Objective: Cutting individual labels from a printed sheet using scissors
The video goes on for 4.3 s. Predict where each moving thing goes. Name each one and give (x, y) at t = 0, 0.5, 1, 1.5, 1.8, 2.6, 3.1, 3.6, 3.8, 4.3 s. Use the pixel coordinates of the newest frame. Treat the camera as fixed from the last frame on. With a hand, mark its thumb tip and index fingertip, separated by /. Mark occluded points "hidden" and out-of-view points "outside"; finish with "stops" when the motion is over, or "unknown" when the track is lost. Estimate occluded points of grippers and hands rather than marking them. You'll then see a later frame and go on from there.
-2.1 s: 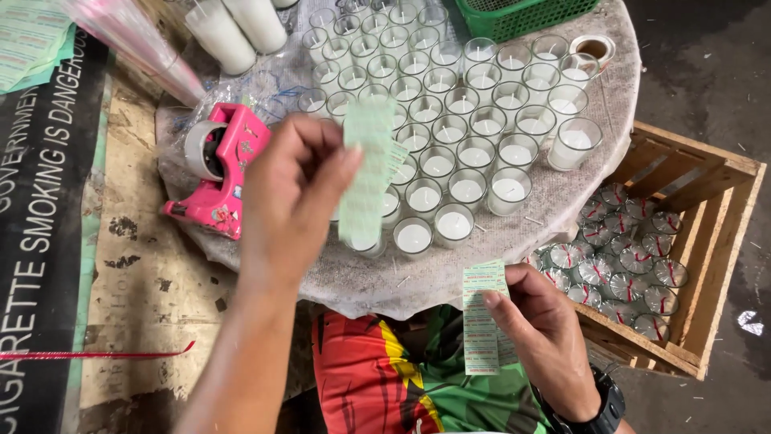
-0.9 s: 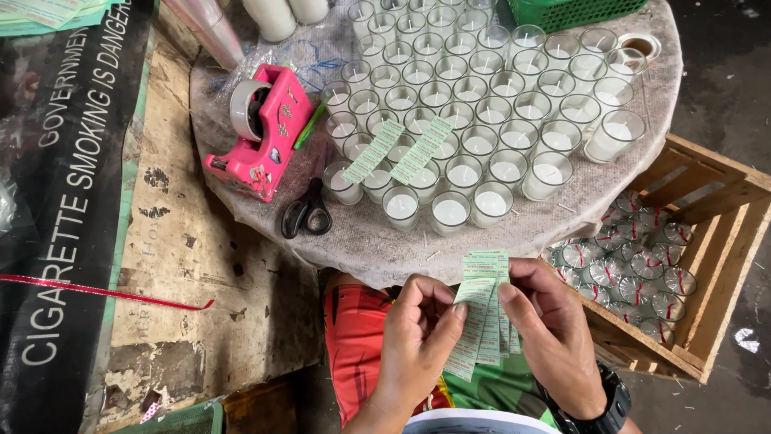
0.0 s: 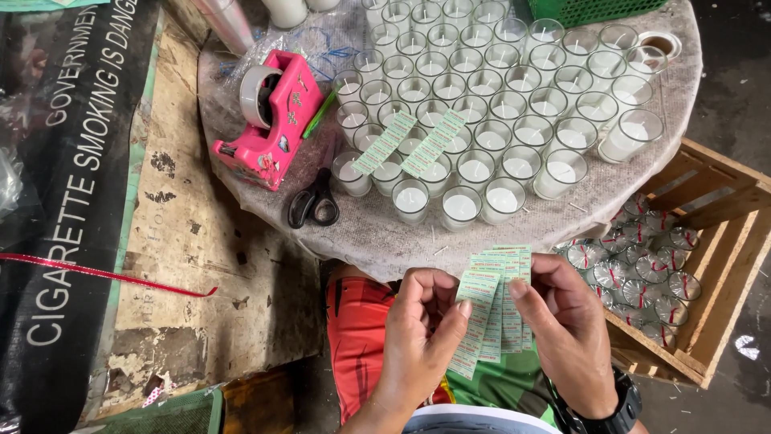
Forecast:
stack of green printed label strips: (506, 299) (504, 299) (500, 314) (491, 320) (486, 318) (522, 292) (506, 294) (501, 317) (510, 317) (510, 313)
green printed label strip: (471, 322) (471, 321) (464, 323) (470, 326) (472, 323) (470, 325) (484, 361) (417, 285) (402, 305) (434, 336)
left hand: (466, 305)/(453, 291) (464, 303)/(453, 289) (446, 312)/(453, 308) (468, 311)/(466, 305) (463, 306)/(461, 300) (480, 375)/(453, 351) (458, 337)/(432, 335) (428, 296)/(427, 296) (400, 301)/(411, 287) (431, 319)/(421, 284)
right hand: (516, 284)/(507, 272) (513, 284)/(504, 269) (498, 299)/(494, 283) (500, 304)/(481, 294) (488, 328)/(479, 288) (511, 300)/(520, 270) (516, 297)/(506, 272) (501, 314)/(494, 294) (506, 312)/(498, 285) (508, 309)/(505, 288)

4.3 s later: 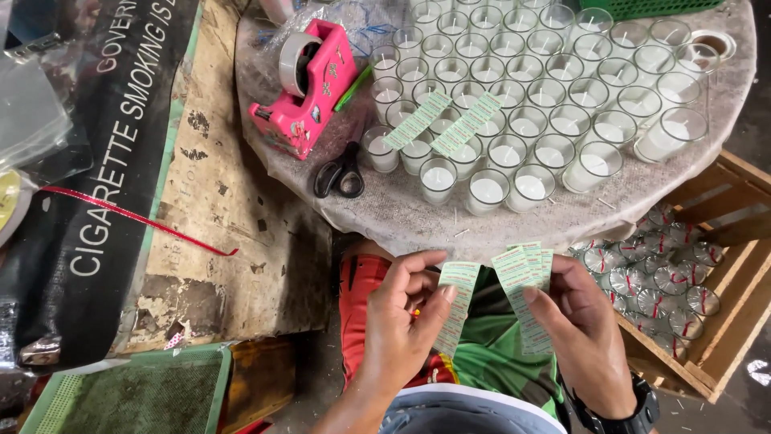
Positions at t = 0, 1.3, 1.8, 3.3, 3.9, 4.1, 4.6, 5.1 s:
stack of green printed label strips: (528, 297) (548, 300) (560, 298) (558, 291) (529, 303) (528, 307) (518, 330) (527, 336)
green printed label strip: (417, 121) (438, 99) hidden hidden hidden hidden hidden hidden
green printed label strip: (466, 124) (466, 124) (473, 121) (431, 102) hidden hidden hidden hidden
left hand: (451, 291)/(444, 256) (439, 129)/(435, 133) (464, 141)/(438, 126) (429, 107)/(406, 120) (509, 308)/(491, 315) (515, 310)/(492, 303) (511, 330)/(508, 310) (526, 370)/(504, 320)
right hand: (527, 292)/(525, 272) (549, 291)/(541, 283) (561, 289)/(555, 281) (563, 276)/(554, 261) (529, 292)/(516, 275) (531, 299)/(515, 289) (538, 305)/(507, 277) (571, 304)/(551, 297)

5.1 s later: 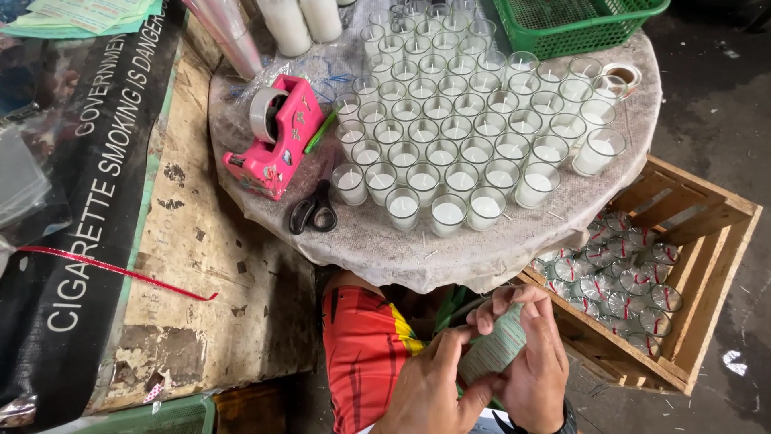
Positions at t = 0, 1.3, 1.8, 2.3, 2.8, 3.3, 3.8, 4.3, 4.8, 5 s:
stack of green printed label strips: (494, 346) (504, 336) (511, 331) (526, 327) (530, 333) (521, 338) (481, 319) (487, 327) (493, 329) (494, 328)
left hand: (498, 379)/(474, 333) (488, 374)/(475, 349) (493, 381)/(469, 373) (495, 391)/(462, 339) (491, 375)/(468, 341) (473, 356)/(461, 367) (463, 358)/(451, 371) (477, 372)/(460, 364) (485, 385)/(470, 368) (486, 388)/(468, 369)
right hand: (527, 310)/(510, 306) (520, 304)/(494, 311) (518, 300)/(503, 302) (531, 310)/(513, 309) (537, 321)/(515, 317) (506, 330)/(482, 324) (514, 298)/(505, 277) (518, 292)/(505, 274) (514, 286)/(504, 270) (510, 283)/(503, 269)

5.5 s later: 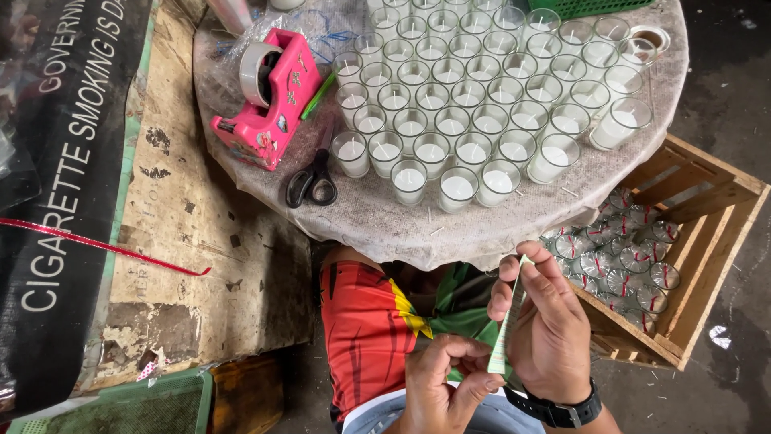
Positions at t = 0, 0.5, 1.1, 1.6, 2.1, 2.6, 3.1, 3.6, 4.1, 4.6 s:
stack of green printed label strips: (510, 316) (520, 330) (516, 320) (514, 314) (511, 303) (496, 258) (484, 229) (519, 171) (521, 136) (509, 131)
black-handled scissors: (314, 176) (314, 176) (314, 176) (314, 176) (314, 176) (314, 176) (314, 176) (315, 173) (293, 164) (352, 168)
left hand: (499, 376)/(482, 354) (511, 390)/(494, 365) (504, 387)/(486, 359) (491, 369)/(471, 360) (475, 337)/(468, 347) (449, 278)/(434, 289) (459, 224)/(450, 226) (316, 188)/(293, 170) (295, 190)/(293, 168) (376, 205)/(368, 176)
right hand: (528, 270)/(519, 252) (543, 283)/(535, 260) (542, 275)/(536, 256) (547, 280)/(536, 261) (546, 280)/(543, 262) (580, 219)/(569, 182) (496, 234)/(498, 231) (522, 159)/(525, 177) (521, 127)/(531, 146) (513, 119)/(515, 138)

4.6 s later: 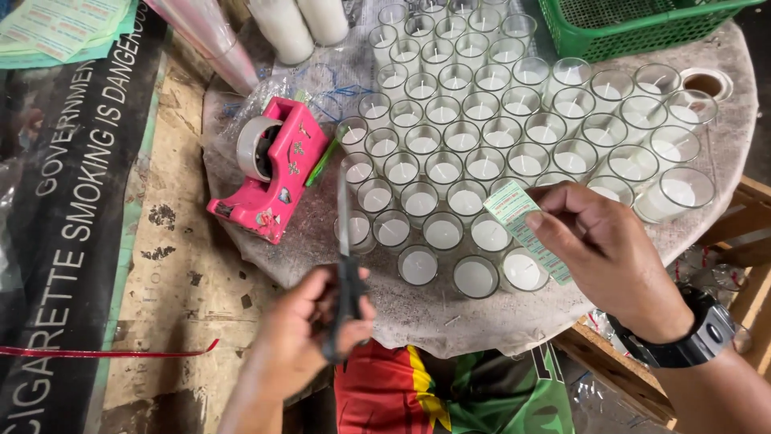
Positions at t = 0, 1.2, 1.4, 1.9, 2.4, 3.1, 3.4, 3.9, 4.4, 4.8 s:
stack of green printed label strips: (530, 230) (527, 257) (497, 350) (468, 336) (464, 317) (340, 211) stops
black-handled scissors: (347, 275) (437, 266) (400, 319) (420, 302) (316, 320) (306, 236) stops
left hand: (372, 326)/(367, 281) (400, 323)/(420, 249) (415, 380)/(411, 305) (428, 346)/(433, 295) (339, 360)/(317, 301) (302, 286)/(291, 232) (308, 283)/(296, 227) (304, 282)/(296, 229) (302, 282)/(296, 230) (298, 280)/(297, 234)
right hand: (534, 217)/(538, 237) (528, 246)/(541, 267) (499, 349)/(507, 365) (476, 331)/(485, 340) (473, 319)/(492, 331) (340, 206)/(351, 213) (343, 206)/(348, 212) (342, 206)/(350, 213) (343, 201)/(354, 208) (340, 199)/(354, 206)

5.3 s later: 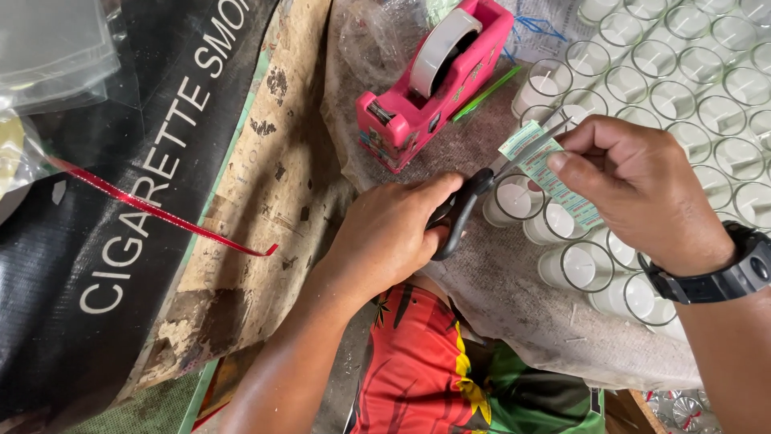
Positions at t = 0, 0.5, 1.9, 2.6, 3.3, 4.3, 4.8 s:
stack of green printed label strips: (549, 174) (545, 171) (566, 177) stops
black-handled scissors: (479, 183) (477, 183) (484, 201) (503, 189) (504, 187) (501, 185) (496, 185)
left hand: (437, 229)/(461, 181) (443, 230)/(461, 193) (458, 257)/(465, 190) (469, 243)/(484, 176) (469, 243)/(486, 176) (456, 233)/(485, 173) (446, 229)/(481, 176)
right hand: (553, 158)/(564, 175) (543, 156)/(551, 172) (561, 157)/(572, 171) (575, 164)/(574, 171) (578, 163)/(573, 168) (576, 159)/(571, 161) (566, 157)/(569, 168)

